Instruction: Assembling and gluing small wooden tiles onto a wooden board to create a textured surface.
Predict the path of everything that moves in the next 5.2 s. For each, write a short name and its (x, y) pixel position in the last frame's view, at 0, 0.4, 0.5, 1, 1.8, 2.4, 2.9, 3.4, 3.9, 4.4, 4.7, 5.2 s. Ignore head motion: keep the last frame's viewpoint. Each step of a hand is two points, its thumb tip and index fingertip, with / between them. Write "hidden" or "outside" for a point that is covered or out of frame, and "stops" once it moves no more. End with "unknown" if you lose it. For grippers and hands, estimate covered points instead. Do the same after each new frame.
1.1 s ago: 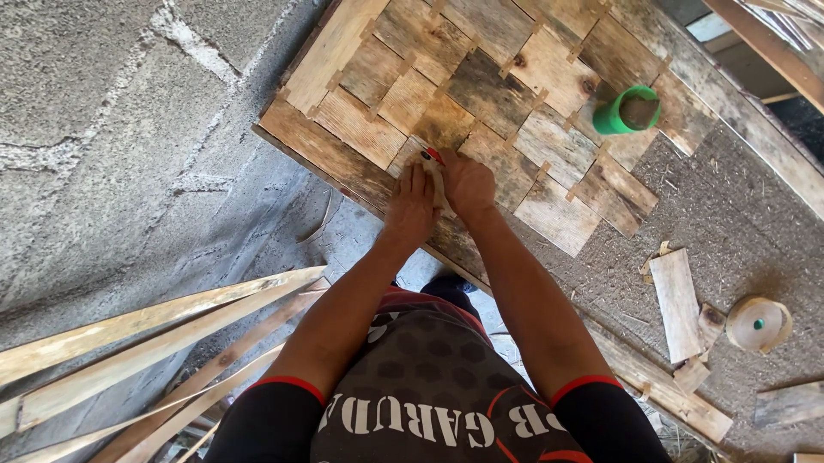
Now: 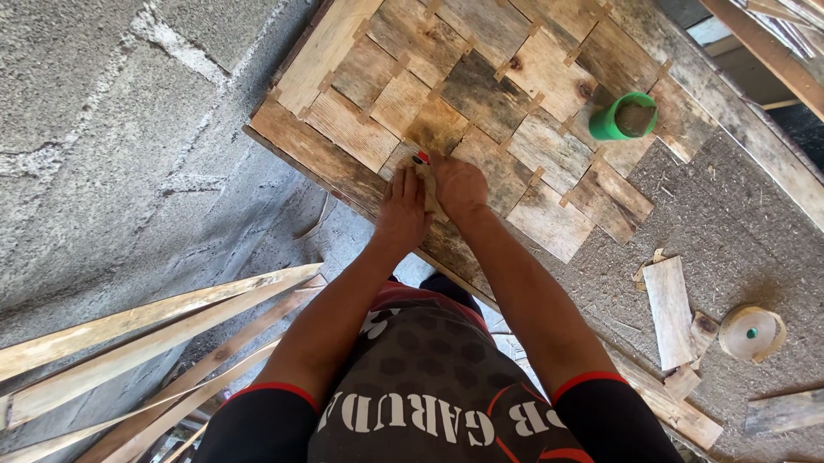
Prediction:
red utility knife: (424, 158) (438, 166) (440, 168) (453, 180) (470, 196) (487, 213) (486, 193) (509, 197) (569, 335) (562, 352) (552, 350) (541, 353)
thin wood strip: hidden hidden hidden hidden hidden hidden hidden hidden (581, 300) (567, 321) (555, 318) (548, 324)
left hand: (434, 217)/(417, 175) (435, 214)/(418, 175) (435, 213)/(419, 174) (435, 214)/(420, 175) (435, 215)/(419, 176) (433, 216)/(418, 178) (428, 213)/(415, 176) (414, 210)/(416, 179) (426, 206)/(422, 176) (407, 203)/(442, 183) (408, 200)/(442, 180) (414, 206)/(449, 182)
right hand: (442, 176)/(437, 158) (456, 187)/(454, 172) (457, 187)/(455, 174) (471, 199)/(465, 179) (488, 210)/(483, 197) (505, 229)/(500, 216) (482, 203)/(489, 200) (492, 197)/(500, 200) (547, 327)/(548, 332) (539, 345)/(540, 348) (530, 344)/(532, 347) (518, 346)/(518, 347)

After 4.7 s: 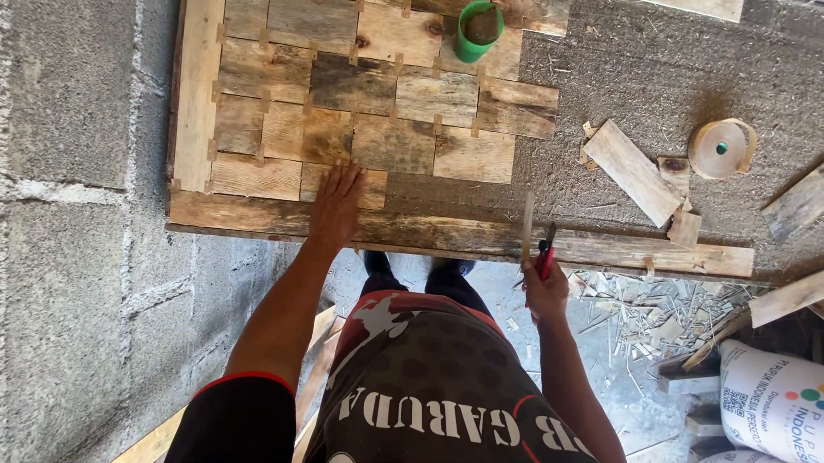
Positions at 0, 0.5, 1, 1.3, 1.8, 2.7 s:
red utility knife: (546, 257) (538, 265) (656, 265) (778, 251) (684, 188) (715, 195)
thin wood strip: (528, 228) (524, 237) (681, 231) (726, 208) (800, 171) (800, 171)
pale rectangular wood slat: (632, 174) (632, 174) (632, 174) (632, 174) (632, 174) (663, 160)
left hand: (346, 203)/(363, 169) (354, 205)/(368, 167) (380, 194)/(374, 162) (425, 213)/(413, 181) (482, 239)/(467, 209) (491, 240)/(479, 211)
right hand: (525, 263)/(528, 265) (515, 271)/(517, 272) (640, 252)/(642, 254) (775, 229)/(776, 231) (665, 214)/(693, 180) (680, 215)/(717, 191)

